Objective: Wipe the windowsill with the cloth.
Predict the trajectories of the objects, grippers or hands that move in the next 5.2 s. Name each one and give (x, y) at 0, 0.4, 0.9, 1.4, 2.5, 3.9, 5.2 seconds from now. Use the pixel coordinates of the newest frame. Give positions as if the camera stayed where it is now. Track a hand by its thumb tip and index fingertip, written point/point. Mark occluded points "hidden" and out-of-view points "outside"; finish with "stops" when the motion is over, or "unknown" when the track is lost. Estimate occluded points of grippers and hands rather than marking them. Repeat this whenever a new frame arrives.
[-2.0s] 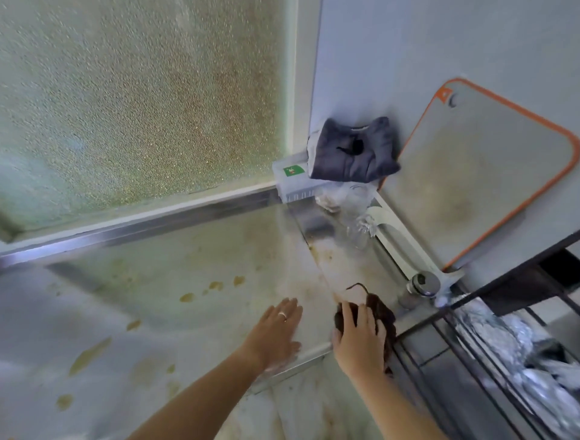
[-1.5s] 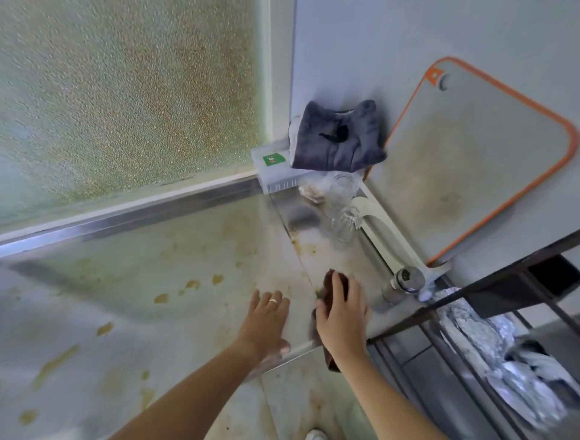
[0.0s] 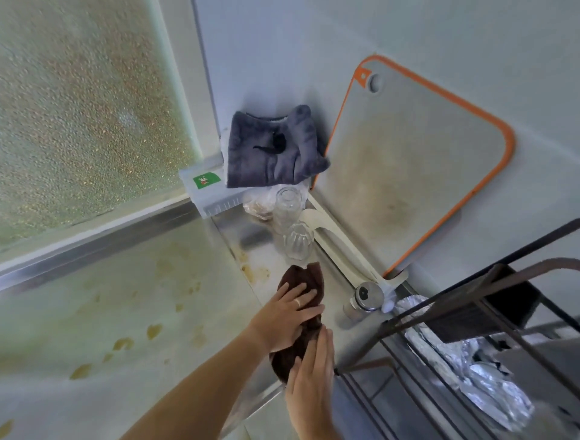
dark brown cloth: (298, 319) (257, 320) (298, 305) (253, 299) (266, 321) (206, 278) (145, 252)
left hand: (302, 320)/(321, 302) (257, 309)/(275, 292) (303, 304)/(312, 281) (254, 306)/(248, 288) (274, 341)/(283, 305) (246, 298)/(224, 266) (183, 260)/(173, 243)
right hand: (302, 356)/(316, 335) (283, 351)/(313, 332) (293, 348)/(311, 332) (301, 320)/(314, 310) (309, 334)/(314, 313) (280, 312)/(299, 302) (247, 284)/(250, 272)

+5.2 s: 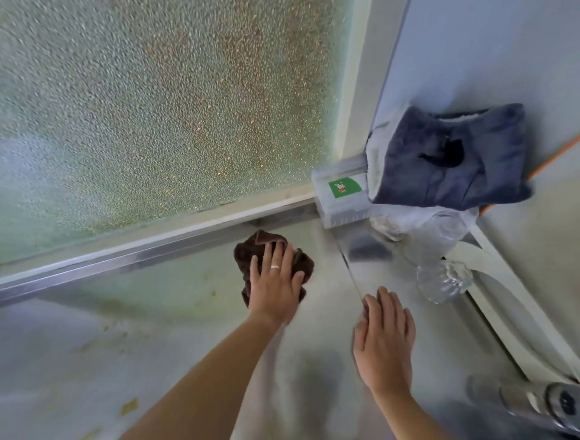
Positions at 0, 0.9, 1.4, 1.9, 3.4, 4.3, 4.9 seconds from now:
dark brown cloth: (272, 265) (295, 316) (310, 380) (290, 373) (215, 332) (212, 270) (141, 319)
left hand: (298, 271)/(287, 247) (323, 337)/(315, 301) (350, 404)/(336, 362) (324, 385)/(314, 348) (248, 333)/(230, 307) (237, 272)/(229, 249) (171, 316)/(157, 291)
right hand: (370, 319)/(372, 303) (368, 320)/(370, 303) (381, 378)/(382, 344) (382, 377)/(383, 346) (310, 361)/(311, 348) (288, 324)/(292, 299) (218, 331)/(221, 301)

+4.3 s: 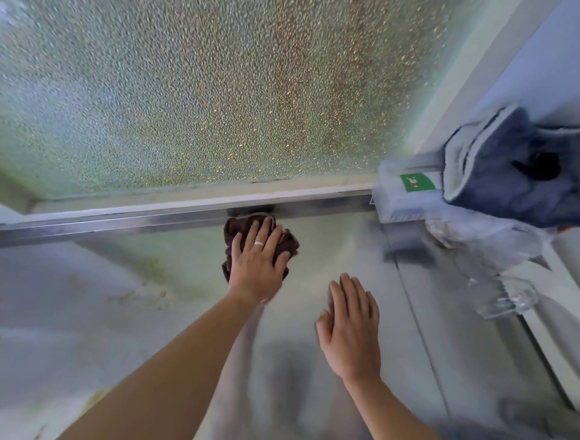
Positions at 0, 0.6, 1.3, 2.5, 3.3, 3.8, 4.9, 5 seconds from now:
dark brown cloth: (257, 245) (183, 280) (143, 268) (132, 272) outside (94, 379) (59, 324) (61, 310)
left hand: (283, 251)/(277, 227) (214, 283)/(200, 256) (169, 265)/(160, 243) (158, 273)/(156, 247) outside/(244, 420) (129, 376)/(133, 341) (89, 322)/(92, 292) (91, 308)/(93, 280)
right hand: (332, 313)/(336, 289) (260, 307)/(265, 278) (241, 300)/(245, 273) (236, 336)/(242, 304) (275, 405)/(282, 369) (281, 408)/(284, 372) (150, 337)/(165, 314) (149, 339)/(165, 315)

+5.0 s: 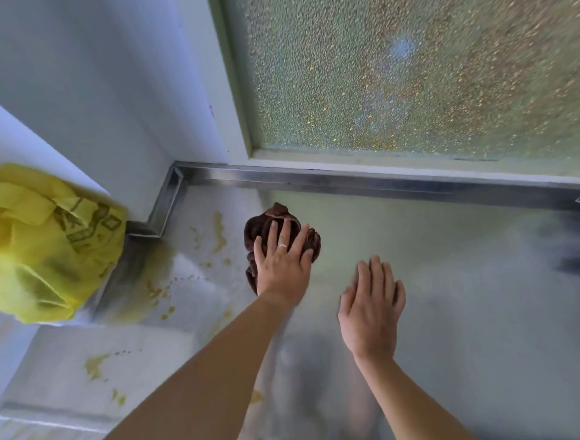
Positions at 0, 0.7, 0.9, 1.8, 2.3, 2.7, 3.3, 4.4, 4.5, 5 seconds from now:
dark brown cloth: (278, 245) (250, 262) (234, 282) (229, 216) (199, 220) (218, 217) (162, 280) (120, 348) (129, 353) (228, 370)
left hand: (307, 248)/(303, 224) (277, 274)/(277, 248) (260, 297)/(261, 270) (249, 236)/(255, 210) (231, 215)/(210, 194) (241, 225)/(240, 201) (164, 283)/(163, 254) (120, 359)/(124, 328) (134, 366)/(137, 334) (234, 393)/(239, 354)
right hand: (358, 287)/(365, 269) (350, 273)/(356, 263) (303, 271)/(311, 258) (290, 255)/(306, 246) (292, 257)/(306, 249) (291, 255)/(305, 246) (289, 257)/(302, 251) (271, 332)/(282, 305) (271, 332)/(281, 306) (275, 339)/(275, 323)

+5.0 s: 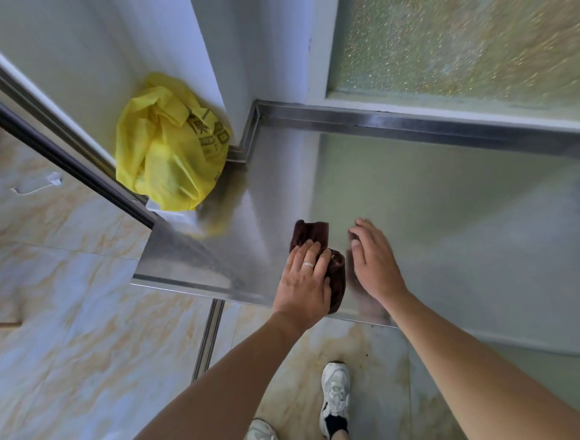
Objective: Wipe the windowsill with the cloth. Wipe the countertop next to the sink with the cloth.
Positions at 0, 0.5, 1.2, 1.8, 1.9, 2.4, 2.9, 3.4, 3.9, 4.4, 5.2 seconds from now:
dark brown cloth: (317, 263) (292, 248) (376, 254) (432, 246) (443, 248) (560, 294) outside outside outside outside hidden
left hand: (325, 278)/(325, 253) (306, 253)/(293, 229) (327, 240)/(332, 227) (394, 231)/(396, 227) (405, 234)/(408, 229) (470, 267)/(476, 262) (524, 281)/(522, 253) (523, 283)/(519, 254) (535, 318)/(524, 296) outside unknown
right hand: (358, 240)/(352, 234) (367, 244)/(359, 238) (341, 255)/(355, 229) (412, 244)/(414, 224) (423, 244)/(428, 225) (538, 281)/(551, 267) (555, 286)/(573, 264) outside outside outside unknown

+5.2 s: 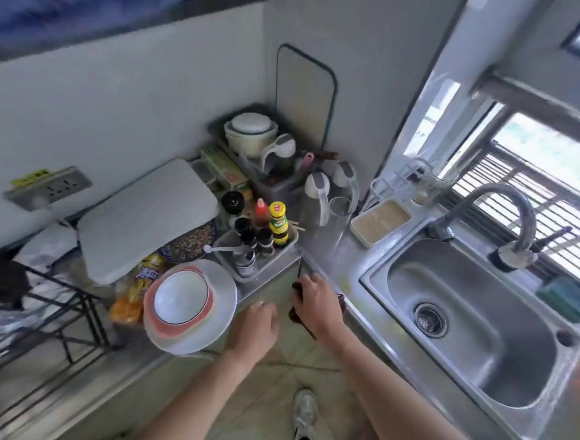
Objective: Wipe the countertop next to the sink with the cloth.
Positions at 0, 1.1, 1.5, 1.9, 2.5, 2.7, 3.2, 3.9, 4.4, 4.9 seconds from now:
dark brown cloth: (313, 307) (371, 300) (373, 300) (388, 317) outside (481, 407) outside outside outside outside
left hand: (272, 314)/(273, 318) (318, 268)/(322, 257) (319, 267)/(323, 256) (350, 296)/(349, 278) (403, 352)/(406, 343) (421, 357)/(425, 338) (427, 368)/(426, 338) (527, 435)/(539, 413) (529, 437)/(543, 414) outside/(560, 429)
right hand: (296, 287)/(302, 291) (351, 303)/(356, 283) (353, 304)/(357, 284) (368, 322)/(370, 301) outside/(494, 430) (466, 404)/(473, 382) outside/(510, 425) outside (574, 418)/outside outside

